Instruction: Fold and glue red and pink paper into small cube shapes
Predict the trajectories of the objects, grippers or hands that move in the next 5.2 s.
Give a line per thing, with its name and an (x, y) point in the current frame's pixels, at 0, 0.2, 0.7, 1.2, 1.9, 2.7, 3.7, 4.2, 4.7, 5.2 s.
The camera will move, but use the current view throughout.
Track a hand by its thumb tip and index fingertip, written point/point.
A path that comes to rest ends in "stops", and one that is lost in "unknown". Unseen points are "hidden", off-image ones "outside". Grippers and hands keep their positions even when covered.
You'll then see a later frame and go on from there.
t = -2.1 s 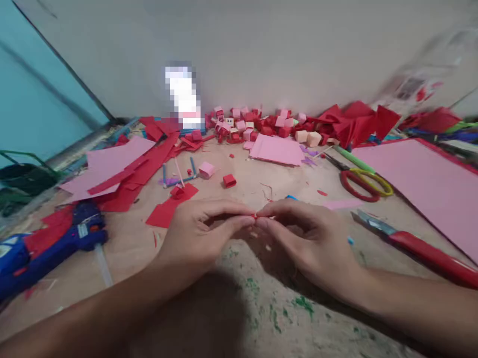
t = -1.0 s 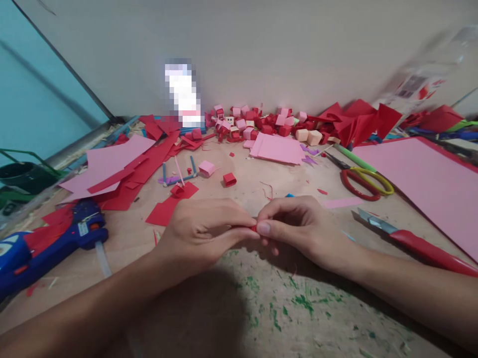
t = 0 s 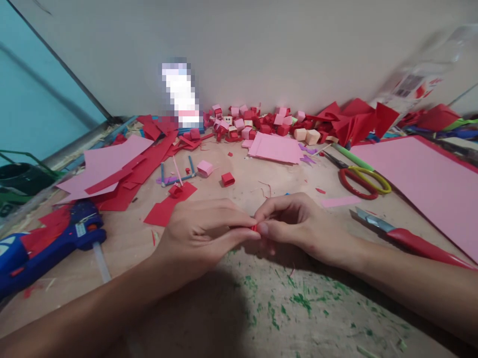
small folded red paper strip: (255, 228) (254, 225) (252, 216) (253, 221) (251, 223) (253, 219) (253, 221) (254, 221) (254, 225) (255, 219)
left hand: (256, 228)/(259, 241) (254, 226)/(258, 237) (250, 223)/(256, 223) (253, 224)/(255, 232) (249, 225)/(252, 228) (244, 218)/(246, 225) (249, 224)/(253, 232) (250, 223)/(257, 225) (252, 228)/(255, 228) (253, 225)/(254, 225)
right hand: (248, 237)/(257, 238) (246, 232)/(255, 235) (252, 220)/(255, 231) (254, 222)/(250, 233) (258, 223)/(250, 234) (256, 225)/(245, 229) (256, 225)/(256, 233) (252, 226)/(258, 231) (254, 225)/(260, 233) (257, 221)/(260, 230)

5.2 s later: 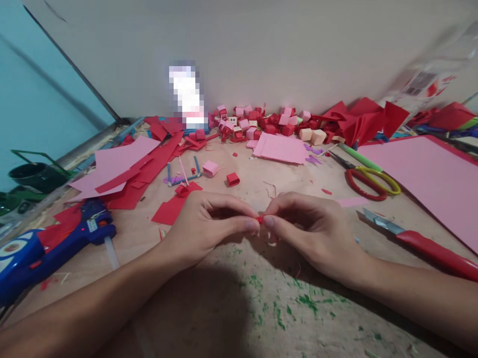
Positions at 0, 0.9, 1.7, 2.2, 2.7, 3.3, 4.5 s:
small folded red paper strip: (261, 219) (262, 226) (259, 221) (258, 211) (258, 208) (260, 199) (253, 221)
open red paper cube: (233, 179) (233, 179) (233, 179) (233, 179) (233, 179) hidden (252, 225)
left hand: (258, 225)/(260, 224) (263, 234)/(264, 229) (258, 224)/(265, 229) (256, 219)/(257, 218) (252, 213)/(257, 216) (235, 191)/(245, 180) (250, 234)/(265, 207)
right hand: (263, 221)/(265, 229) (270, 225)/(263, 239) (257, 227)/(261, 236) (259, 212)/(262, 215) (257, 205)/(263, 211) (263, 203)/(265, 204) (265, 224)/(254, 233)

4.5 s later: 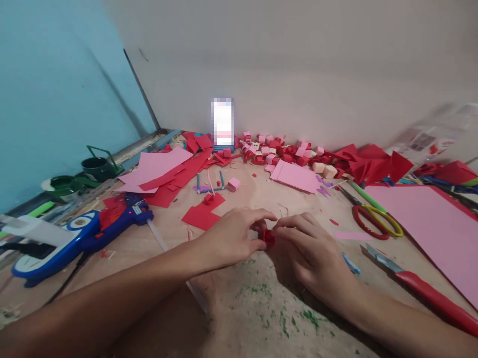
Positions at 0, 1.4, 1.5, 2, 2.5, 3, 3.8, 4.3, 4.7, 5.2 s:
small folded red paper strip: (271, 235) (270, 237) (270, 237) (270, 236) (269, 234) (272, 236) (278, 221) (277, 224) (277, 225) (259, 271)
blue hot glue gun: (125, 218) (125, 218) (125, 218) (125, 218) (125, 218) (125, 218) (129, 215) (131, 214) (70, 246) (152, 299)
left hand: (265, 246)/(280, 225) (267, 252)/(281, 215) (267, 251)/(281, 215) (265, 249)/(283, 217) (267, 249)/(281, 217) (267, 251)/(281, 215) (202, 201)/(198, 213) (110, 234)/(126, 217) (47, 266)/(79, 236) (126, 336)/(161, 297)
right hand: (282, 239)/(271, 245) (283, 243)/(269, 250) (285, 243)/(270, 253) (282, 246)/(268, 257) (285, 240)/(268, 245) (277, 237)/(271, 242) (280, 226)/(277, 222) (282, 228)/(276, 227) (278, 230)/(275, 228) (262, 281)/(257, 272)

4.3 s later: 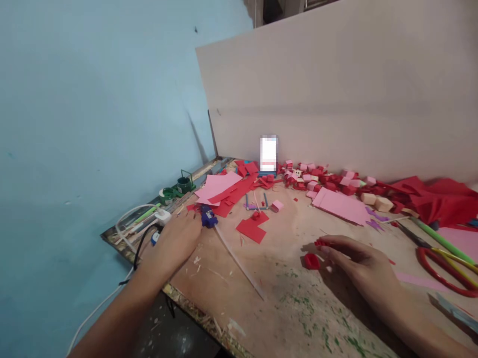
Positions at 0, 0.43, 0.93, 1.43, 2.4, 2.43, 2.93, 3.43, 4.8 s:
small folded red paper strip: (320, 243) (320, 243) (305, 270) (298, 282) (297, 282) (297, 282) (298, 283) (298, 283) (309, 269)
blue hot glue gun: (205, 216) (183, 229) (229, 272) (241, 285) (244, 288) (244, 288) (243, 288) (244, 289) (225, 272)
left hand: (197, 227)/(203, 218) (181, 235)/(186, 224) (225, 280)/(231, 274) (237, 304)/(240, 296) (239, 306)/(243, 299) (239, 306)/(242, 299) (238, 306)/(242, 300) (240, 309)/(244, 301) (226, 289)/(219, 311)
right hand: (324, 246)/(319, 246) (321, 246)/(318, 246) (308, 274)/(302, 274) (299, 284)/(295, 281) (298, 284)/(295, 282) (298, 284)/(295, 282) (298, 284)/(294, 283) (297, 285)/(294, 284) (310, 269)/(306, 270)

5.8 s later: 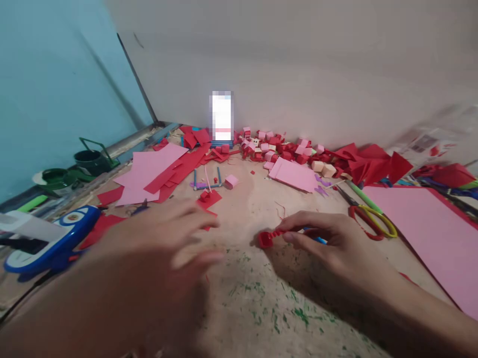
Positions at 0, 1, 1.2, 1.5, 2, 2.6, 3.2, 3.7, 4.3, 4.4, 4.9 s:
small folded red paper strip: (276, 233) (266, 247) (267, 247) (263, 249) hidden hidden hidden hidden hidden hidden hidden
open red paper cube: (265, 240) (266, 250) stops
left hand: (237, 255)/(232, 231) (260, 258)/(263, 251) (262, 257)/(264, 250) stops
right hand: (283, 232)/(276, 241) (275, 258)/(280, 278) (273, 259)/(276, 276) (271, 265)/(271, 276) (268, 258)/(267, 266) (271, 260)/(267, 269) (277, 254)/(272, 262) (273, 257)/(272, 267) (276, 256)/(273, 270) (279, 255)/(270, 266) (272, 252)/(275, 266)

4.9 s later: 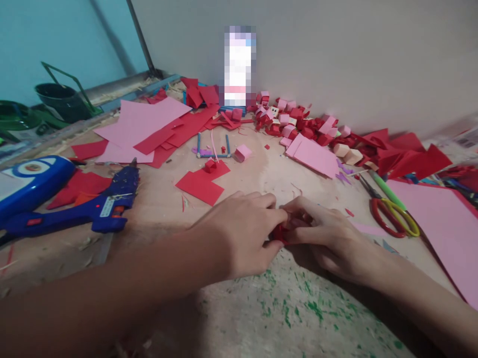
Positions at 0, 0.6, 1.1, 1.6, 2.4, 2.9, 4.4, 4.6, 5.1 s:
open red paper cube: (279, 233) (281, 233) (281, 232) (279, 232) (281, 233) (278, 228) (280, 227) (288, 220) (282, 220)
left hand: (278, 240)/(276, 235) (275, 240)/(276, 237) (276, 241)/(277, 234) (277, 241)/(274, 237) (279, 241)/(276, 233) (277, 238)/(274, 232) (278, 238)/(275, 234) (287, 230)/(291, 216) (279, 228)/(290, 224)
right hand: (288, 237)/(288, 253) (296, 237)/(287, 241) (305, 239)/(291, 247) (293, 235)/(283, 246) (306, 232)/(288, 242) (292, 233)/(284, 238) (300, 233)/(284, 237) (306, 224)/(294, 224) (300, 229)/(292, 230)

